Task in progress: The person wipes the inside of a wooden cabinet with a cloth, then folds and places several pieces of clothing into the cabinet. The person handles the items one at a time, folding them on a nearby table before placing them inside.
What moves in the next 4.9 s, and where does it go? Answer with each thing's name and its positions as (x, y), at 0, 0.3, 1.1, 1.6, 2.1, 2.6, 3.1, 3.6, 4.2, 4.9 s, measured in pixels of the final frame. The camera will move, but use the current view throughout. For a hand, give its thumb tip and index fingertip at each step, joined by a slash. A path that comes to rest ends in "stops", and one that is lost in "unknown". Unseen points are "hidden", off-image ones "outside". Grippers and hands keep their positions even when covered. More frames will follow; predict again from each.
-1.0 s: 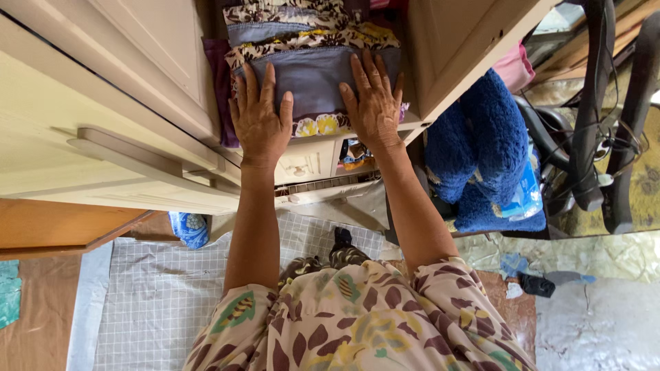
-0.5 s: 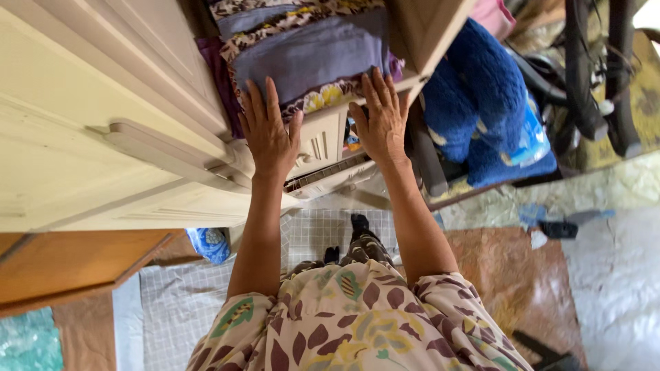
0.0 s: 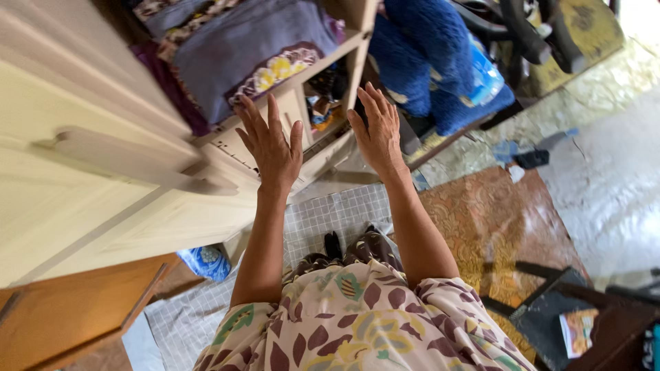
left hand: (301, 123)/(270, 95) (364, 135)/(342, 100) (562, 181)/(557, 152) (645, 207)/(644, 181) outside outside outside outside outside outside
right hand: (351, 113)/(361, 89) (419, 139)/(430, 121) (627, 207)/(623, 196) outside outside outside outside outside outside outside

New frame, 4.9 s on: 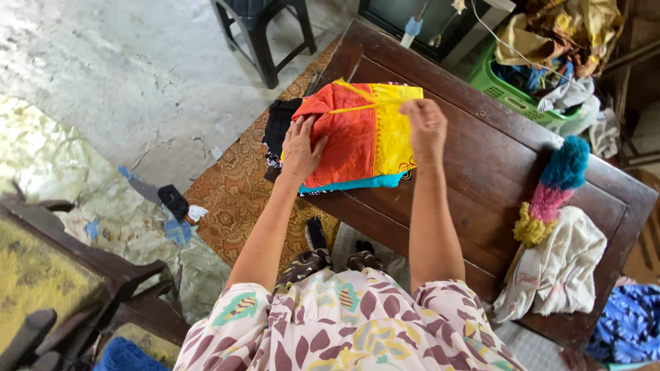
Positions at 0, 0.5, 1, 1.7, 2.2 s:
red and yellow drawstring garment: (357, 132) (358, 134) (351, 123) (349, 120) (354, 114)
left hand: (325, 137)/(312, 113) (324, 139)/(298, 108) (293, 134)/(280, 118) (314, 130)/(275, 123) (320, 127)/(307, 115)
right hand: (406, 106)/(404, 108) (349, 185)/(358, 123) (340, 152)/(336, 128) (337, 144)/(339, 127) (390, 130)/(419, 118)

